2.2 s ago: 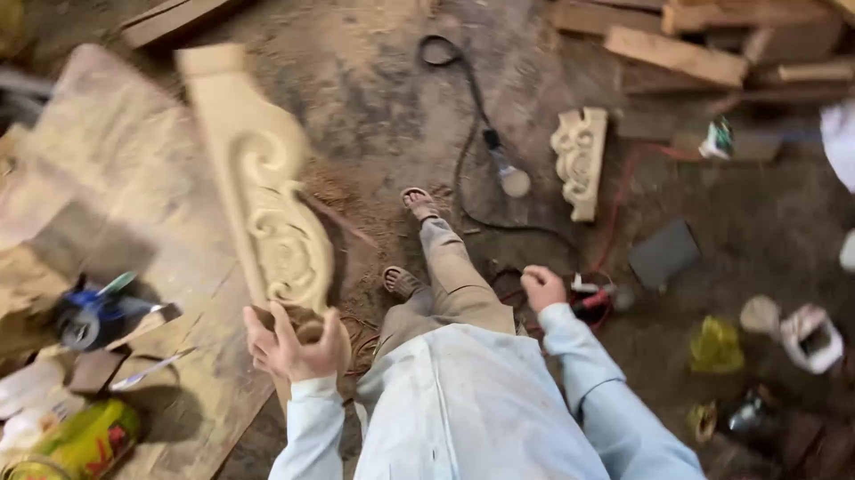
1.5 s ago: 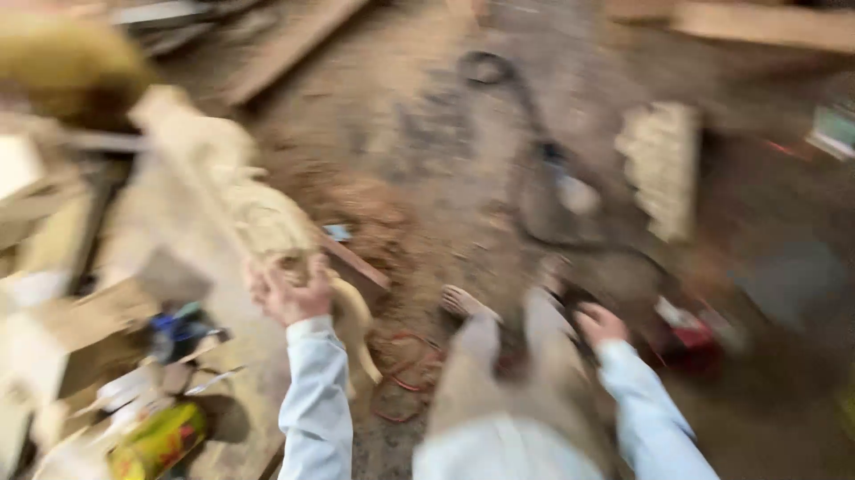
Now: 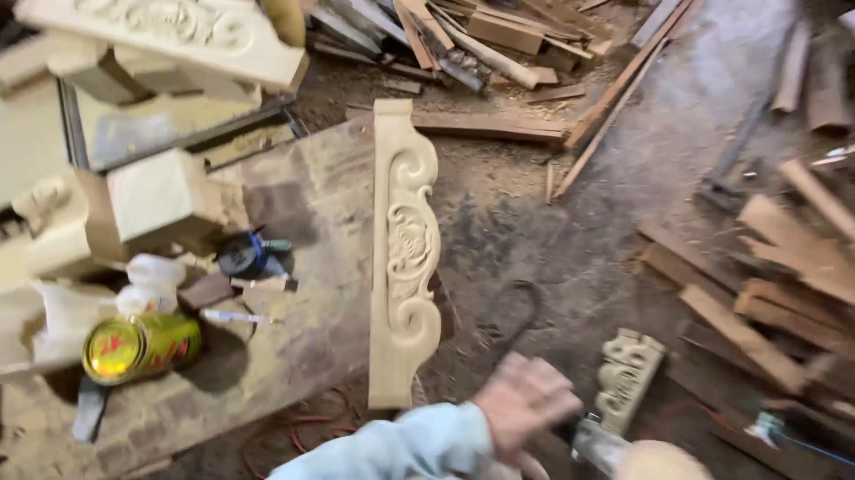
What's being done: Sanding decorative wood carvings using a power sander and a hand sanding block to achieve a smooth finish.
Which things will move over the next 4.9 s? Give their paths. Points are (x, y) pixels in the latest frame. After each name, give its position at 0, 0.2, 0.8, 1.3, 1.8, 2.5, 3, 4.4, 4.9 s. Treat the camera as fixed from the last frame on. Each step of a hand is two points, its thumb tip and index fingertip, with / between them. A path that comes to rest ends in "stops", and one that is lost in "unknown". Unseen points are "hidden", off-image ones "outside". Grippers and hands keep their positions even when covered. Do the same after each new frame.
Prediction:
long carved wooden panel: (406, 243) (406, 243) (406, 243) (406, 243) (429, 231) stops
power sander with orange disc: hidden outside (702, 396) (641, 285) (572, 304) (507, 287) (501, 288) (512, 257) (516, 234)
left hand: (536, 459)/(567, 398) outside/(659, 479) (603, 418)/(579, 347) (516, 277)/(493, 244) (463, 242)/(427, 210) (436, 226)/(410, 200) stops

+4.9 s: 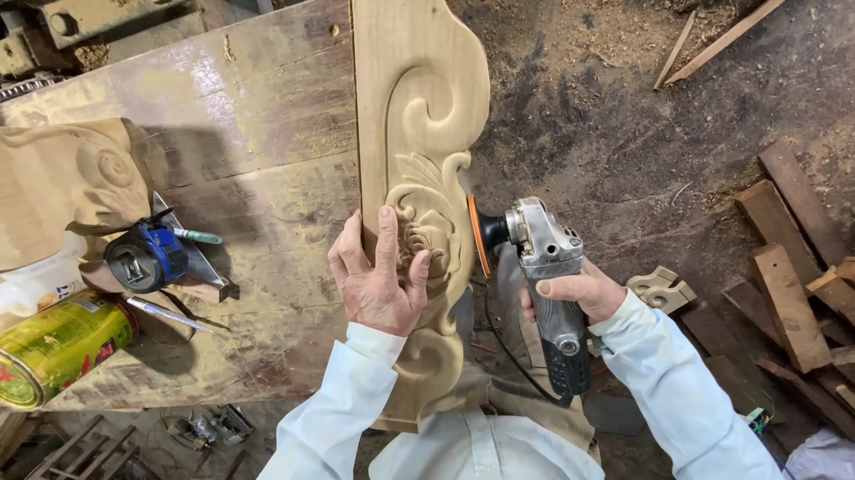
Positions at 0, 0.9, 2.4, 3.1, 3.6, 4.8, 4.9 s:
power sander with orange disc: (554, 293) (576, 262) (508, 332) (545, 297) (534, 216) (609, 109) (616, 108)
right hand: (537, 291)/(529, 286) (553, 266)/(545, 265) (498, 329)/(492, 323) (528, 300)/(519, 295) (526, 202)/(518, 191) (589, 110)/(566, 104) (597, 106)/(571, 107)

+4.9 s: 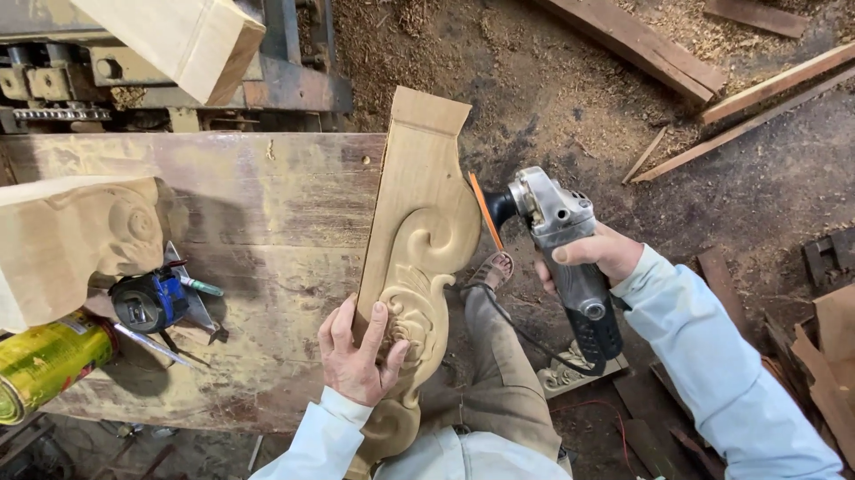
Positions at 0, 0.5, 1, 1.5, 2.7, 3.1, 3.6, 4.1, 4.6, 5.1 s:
long carved wooden panel: (401, 328) (403, 326) (401, 328) (397, 338) (371, 337) (369, 332) (359, 330) stops
power sander with orange disc: (572, 261) (584, 263) (563, 283) (527, 340) (480, 335) (505, 334) (536, 289) (533, 285) (533, 271) (536, 277)
left hand: (405, 340)/(383, 306) (406, 339)/(383, 307) (404, 340)/(382, 306) (424, 375)/(377, 314) (379, 249)/(340, 223) stops
right hand: (558, 259)/(539, 246) (565, 262)/(537, 228) (550, 281)/(533, 270) (525, 329)/(507, 324) (469, 321)/(462, 305) (491, 320)/(482, 311) (516, 285)/(506, 282) (512, 285)/(503, 281) (512, 271)/(506, 271) (511, 276)/(505, 275)

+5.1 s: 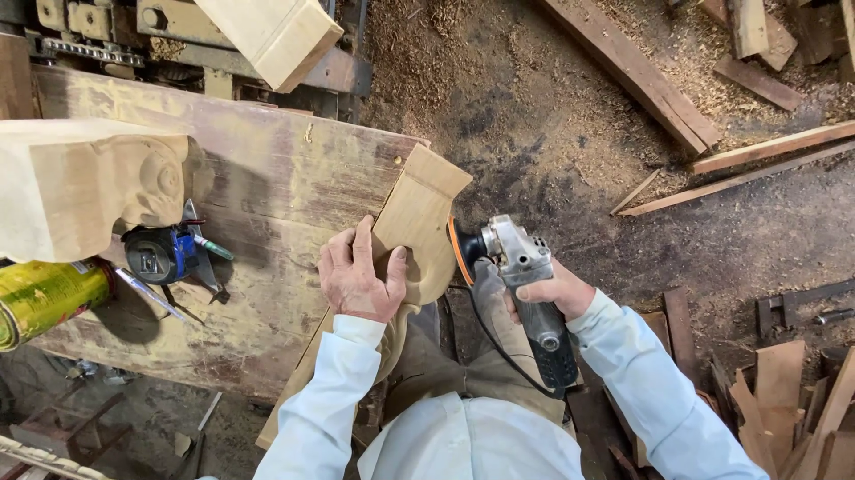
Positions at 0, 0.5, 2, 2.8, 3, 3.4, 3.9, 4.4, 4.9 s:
power sander with orange disc: (534, 299) (540, 298) (550, 299) (552, 297) (546, 285) (531, 319) (532, 322) (548, 307) (510, 340)
right hand: (513, 295)/(506, 292) (518, 296)/(512, 290) (527, 302)/(520, 294) (529, 301)/(520, 295) (526, 288)/(518, 285) (515, 314)/(505, 310) (521, 319)/(505, 312) (533, 307)/(520, 298) (502, 332)/(487, 319)

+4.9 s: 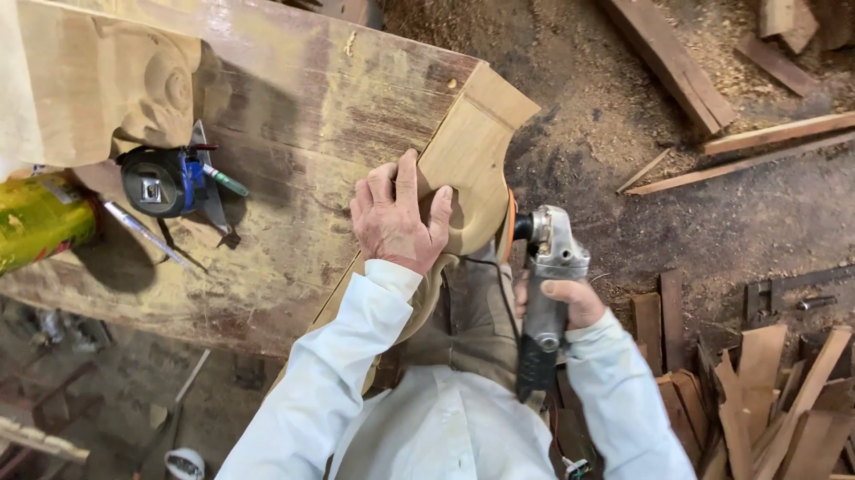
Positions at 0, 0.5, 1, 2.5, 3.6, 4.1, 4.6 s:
power sander with orange disc: (549, 296) (547, 306) (612, 252) (584, 276) (583, 244) (591, 247) (584, 245)
right hand: (542, 287)/(523, 275) (533, 297)/(527, 282) (578, 259)/(586, 251) (559, 266)/(558, 256) (569, 231)/(554, 225) (574, 236)/(559, 230) (569, 236)/(549, 231)

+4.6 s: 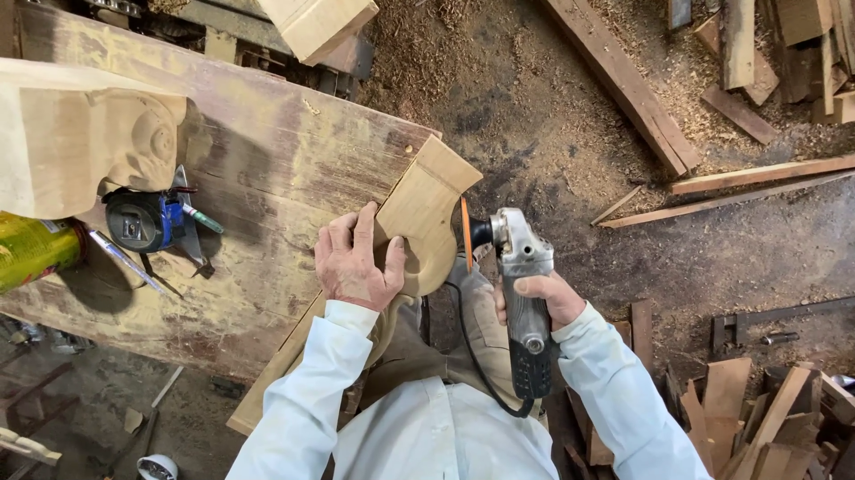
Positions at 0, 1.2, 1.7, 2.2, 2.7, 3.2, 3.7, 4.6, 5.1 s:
long carved wooden panel: (358, 296) (361, 295) (362, 294) (362, 295) (363, 293) (363, 292) (362, 293) (343, 344) (346, 340)
power sander with orange disc: (526, 297) (529, 303) (531, 293) (546, 297) (549, 304) (550, 303) (521, 331) (442, 421) (431, 390)
left hand: (398, 240)/(374, 204) (399, 239)/(375, 203) (399, 240)/(376, 204) (400, 240)/(376, 204) (399, 239)/(376, 203) (401, 238)/(377, 203) (399, 237)/(375, 204) (358, 365)/(334, 321) (359, 356)/(342, 318)
right hand: (513, 289)/(498, 281) (511, 297)/(499, 291) (515, 286)/(508, 286) (524, 295)/(516, 289) (526, 301)/(520, 297) (527, 302)/(520, 297) (506, 326)/(496, 318) (439, 410)/(426, 400) (422, 375)/(416, 365)

